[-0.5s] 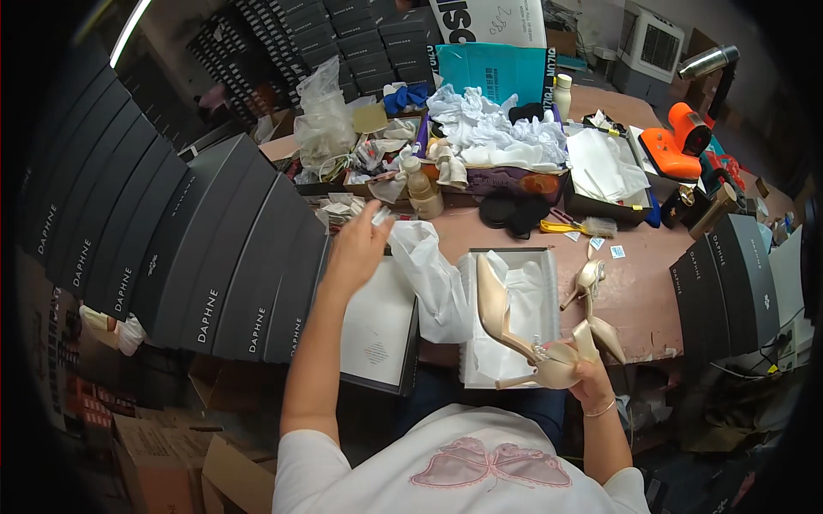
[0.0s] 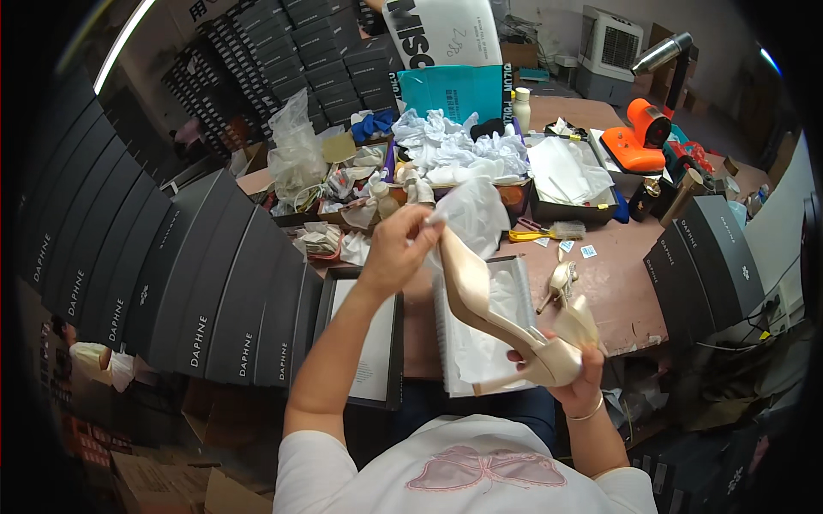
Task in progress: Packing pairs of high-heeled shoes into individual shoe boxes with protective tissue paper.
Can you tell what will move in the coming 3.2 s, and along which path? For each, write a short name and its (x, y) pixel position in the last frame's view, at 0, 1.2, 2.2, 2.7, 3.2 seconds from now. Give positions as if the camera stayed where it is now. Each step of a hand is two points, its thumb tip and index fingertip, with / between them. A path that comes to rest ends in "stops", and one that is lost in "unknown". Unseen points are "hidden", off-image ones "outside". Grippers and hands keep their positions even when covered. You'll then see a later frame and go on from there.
beige high-heeled shoe: (504, 328) (480, 318) (568, 343) (553, 337) (502, 356)
translucent white shoe bag: (472, 218) (483, 326) (575, 335) (563, 325) (501, 349)
white tissue paper sheet: (486, 342) (486, 342) (486, 342) (475, 303) (488, 281)
left hand: (439, 229)/(435, 224) (519, 398)/(528, 389) (552, 397)/(570, 368) (459, 243)/(456, 242) (479, 308)/(470, 314)
right hand: (594, 345)/(531, 333) (499, 335)/(485, 318) (604, 360)/(575, 342) (561, 343)/(560, 324) (558, 323)/(572, 306)

